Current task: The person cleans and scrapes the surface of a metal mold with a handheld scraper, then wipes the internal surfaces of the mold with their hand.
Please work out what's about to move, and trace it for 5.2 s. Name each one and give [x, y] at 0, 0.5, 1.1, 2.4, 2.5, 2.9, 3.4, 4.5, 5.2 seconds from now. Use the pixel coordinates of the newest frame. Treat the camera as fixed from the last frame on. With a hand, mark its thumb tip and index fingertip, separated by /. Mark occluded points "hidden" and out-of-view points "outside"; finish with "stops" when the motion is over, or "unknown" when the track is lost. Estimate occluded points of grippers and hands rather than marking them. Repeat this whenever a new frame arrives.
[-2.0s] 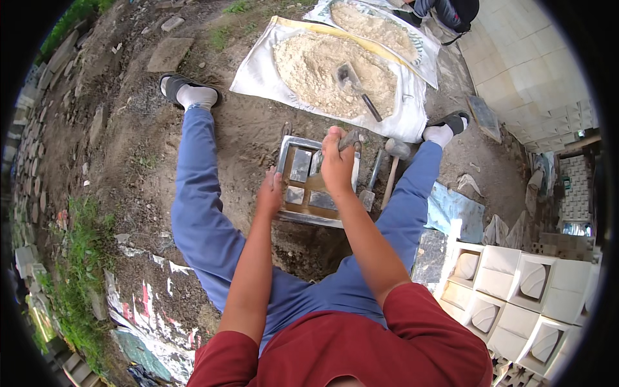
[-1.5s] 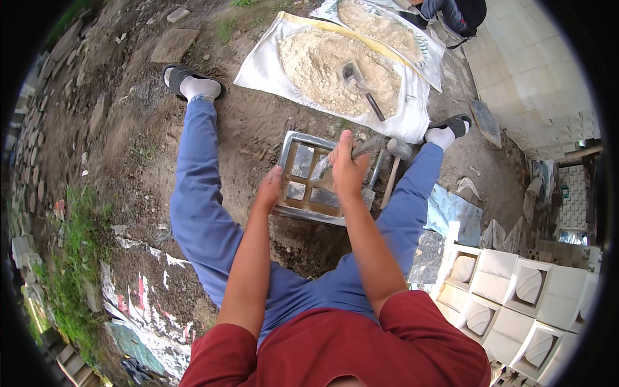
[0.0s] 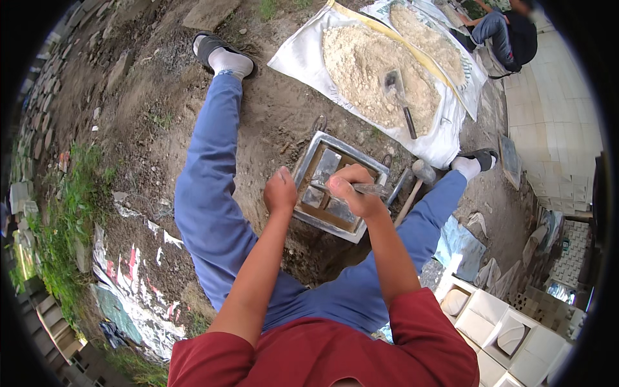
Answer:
flat metal scraper bar: [352, 188] [357, 193] [392, 189] [349, 189] [350, 186] [358, 206] [365, 207] [352, 196] [358, 202]
right hand: [330, 183]/[334, 194] [337, 188]/[345, 198] [392, 160]/[380, 189] [325, 176]/[337, 198] [324, 178]/[336, 198] [342, 189]/[345, 209] [353, 189]/[350, 212] [333, 178]/[333, 200] [338, 179]/[335, 201]

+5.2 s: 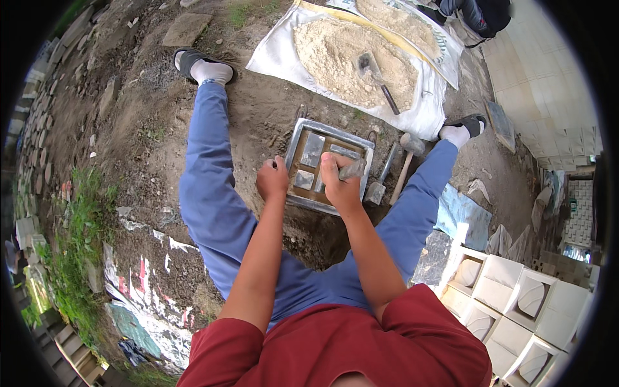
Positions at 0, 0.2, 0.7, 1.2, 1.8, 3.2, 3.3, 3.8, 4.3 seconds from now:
flat metal scraper bar: [343, 173] [344, 166] [336, 170] [343, 172] [342, 184] [317, 190] [322, 184] [321, 181] [322, 186]
left hand: [278, 154]/[276, 164] [276, 154]/[275, 164] [283, 151]/[278, 166] [282, 152]/[278, 166] [261, 153]/[279, 163] [248, 158]/[278, 160] stops
right hand: [320, 155]/[322, 176] [325, 150]/[325, 173] [318, 154]/[319, 175] [327, 155]/[323, 176] [352, 175]/[346, 190] [292, 184]/[306, 193] [297, 181]/[311, 194] stops

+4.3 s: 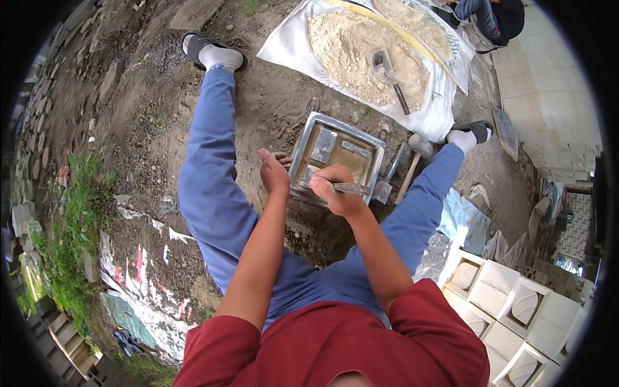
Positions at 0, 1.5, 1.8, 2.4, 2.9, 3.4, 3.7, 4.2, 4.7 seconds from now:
flat metal scraper bar: [338, 187] [368, 196] [373, 206] [380, 209] [375, 211] [375, 205] [362, 205] [359, 208] [364, 203]
left hand: [260, 150]/[286, 156] [282, 144]/[285, 155] stops
right hand: [314, 179]/[323, 191] [347, 189]/[357, 202] [356, 198]/[369, 209] [356, 200]/[367, 212] [355, 205]/[369, 216] [354, 198]/[366, 211] [337, 196]/[349, 208] [333, 197]/[347, 208] [337, 193]/[349, 206]

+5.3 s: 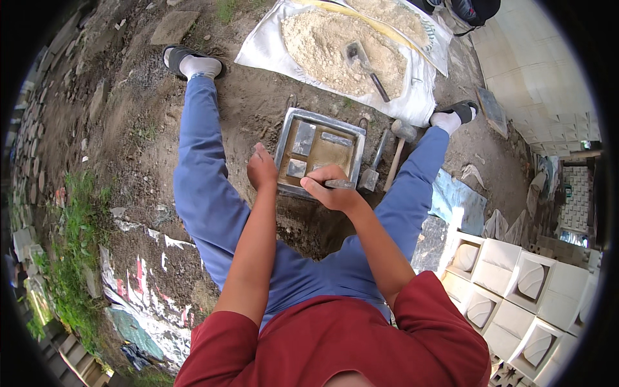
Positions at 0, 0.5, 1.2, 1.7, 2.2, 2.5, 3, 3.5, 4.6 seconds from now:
flat metal scraper bar: [331, 184] [338, 191] [363, 190] [371, 194] [367, 196] [351, 187] [316, 143] [302, 131] [306, 123]
right hand: [307, 181]/[322, 191] [316, 183]/[334, 194] [337, 184]/[351, 196] [343, 186]/[355, 197] [341, 186]/[354, 198] [329, 177]/[343, 191] [350, 134]/[320, 138] [307, 125]/[297, 133] [292, 127]/[296, 138]

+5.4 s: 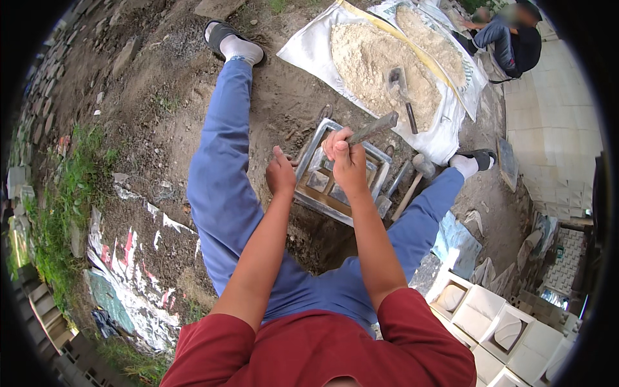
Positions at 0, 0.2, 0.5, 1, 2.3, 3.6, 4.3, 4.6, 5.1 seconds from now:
flat metal scraper bar: [356, 137] [338, 149] [341, 135] [336, 145] [338, 160] [352, 140] [368, 120] [370, 118] [362, 116]
right hand: [338, 139]/[336, 151] [321, 152]/[323, 160] [321, 141]/[320, 147] [313, 152]/[315, 158] [320, 155]/[319, 166] [338, 129]/[334, 145] [353, 102]/[358, 128] [352, 100]/[355, 123] [342, 98]/[341, 124]

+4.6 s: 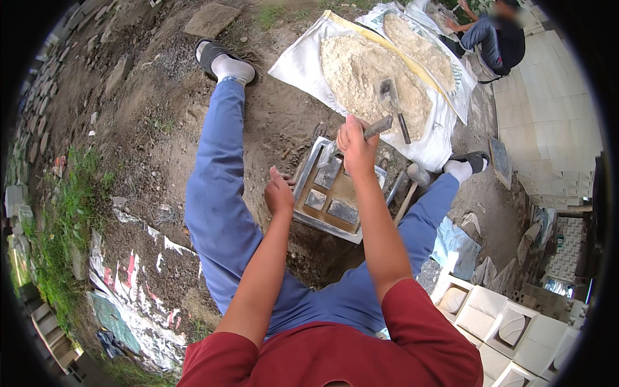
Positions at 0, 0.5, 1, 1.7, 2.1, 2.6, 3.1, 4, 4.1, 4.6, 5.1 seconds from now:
flat metal scraper bar: [364, 135] [356, 133] [350, 148] [335, 133] [344, 139] [341, 152] [338, 155] [360, 139] [402, 133] [387, 132] [356, 135]
left hand: [274, 167]/[289, 179] [285, 168]/[286, 179] [281, 167]/[283, 178] [281, 166]/[286, 177] [283, 166]/[287, 178] [281, 166]/[287, 177] [280, 166]/[286, 177] [291, 169]/[287, 171] [305, 173]/[299, 163] [333, 187]/[323, 161] [333, 186]/[323, 162]
right hand: [345, 118]/[349, 141] [335, 117]/[335, 143] [333, 132]/[333, 156] [322, 120]/[324, 144] [328, 119]/[326, 143] [325, 131]/[325, 155] [318, 134]/[323, 160] [351, 119]/[345, 150] [402, 110]/[385, 143] [369, 117]/[378, 142] [340, 123]/[346, 140]

